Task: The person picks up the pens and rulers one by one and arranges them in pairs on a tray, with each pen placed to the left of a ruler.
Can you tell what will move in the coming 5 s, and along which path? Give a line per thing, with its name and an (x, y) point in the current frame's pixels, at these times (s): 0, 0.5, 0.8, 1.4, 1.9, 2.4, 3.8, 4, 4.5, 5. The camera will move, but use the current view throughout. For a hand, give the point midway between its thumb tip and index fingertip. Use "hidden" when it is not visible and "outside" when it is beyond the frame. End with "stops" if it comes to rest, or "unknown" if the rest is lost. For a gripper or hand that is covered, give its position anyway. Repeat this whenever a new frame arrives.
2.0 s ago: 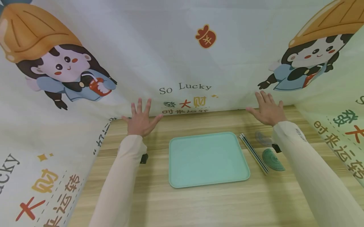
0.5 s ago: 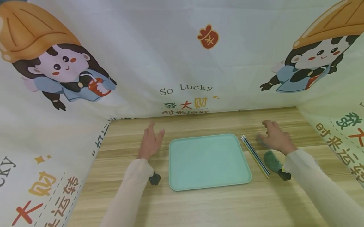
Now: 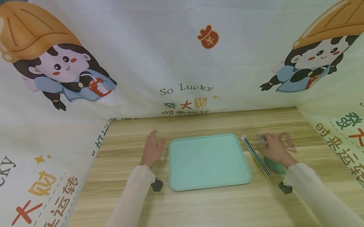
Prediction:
left hand: (158, 131) (159, 136) (160, 140) (164, 148) (165, 149) (166, 150) (166, 151) stops
right hand: (250, 140) (249, 149) (249, 154) (251, 162) (252, 166) (253, 167) (252, 168) (252, 168) (253, 170) (250, 171)

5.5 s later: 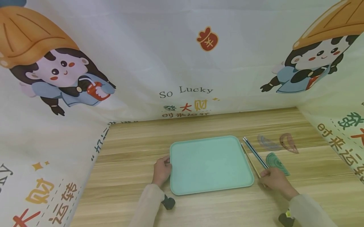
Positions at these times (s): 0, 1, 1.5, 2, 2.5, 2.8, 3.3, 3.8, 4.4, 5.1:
yellow pencil: (252, 164) (249, 163) (246, 162) (242, 161) (238, 162) (234, 162) (228, 162) (221, 164) (209, 163) (201, 164)
right hand: (251, 173) (248, 173) (245, 172) (240, 172) (236, 172) (232, 171) (226, 173) (219, 173) (209, 173) (200, 175)

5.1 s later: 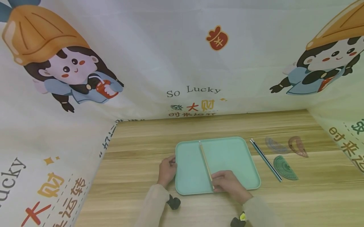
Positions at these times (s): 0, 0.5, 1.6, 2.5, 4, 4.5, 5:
yellow pencil: (206, 165) (200, 166) (190, 166) (186, 169) stops
right hand: (206, 175) (200, 176) (188, 176) (183, 177) (183, 180) stops

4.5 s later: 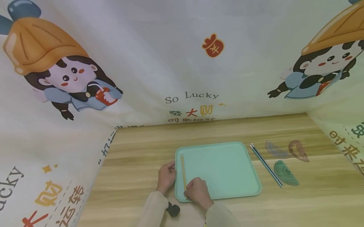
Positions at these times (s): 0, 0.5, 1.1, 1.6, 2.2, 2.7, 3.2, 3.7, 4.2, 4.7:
right hand: (182, 186) (181, 186) (182, 185) (181, 180) (195, 176) (202, 172) (212, 171) (223, 169) (236, 164) (246, 164)

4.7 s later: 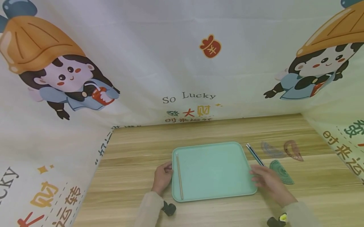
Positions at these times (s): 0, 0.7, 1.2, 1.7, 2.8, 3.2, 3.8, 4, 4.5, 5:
right hand: (242, 164) (257, 164) (262, 162) (267, 160) (265, 164) (265, 167) (269, 166) (272, 166) stops

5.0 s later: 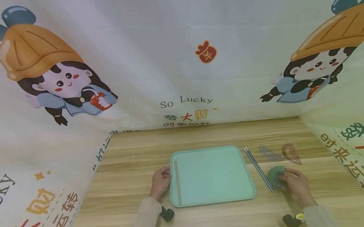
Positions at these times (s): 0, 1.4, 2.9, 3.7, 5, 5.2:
green protractor: (276, 177) (266, 175) (256, 177) (254, 177) (241, 176) (237, 177)
right hand: (271, 168) (261, 166) (252, 169) (251, 168) (237, 167) (234, 168)

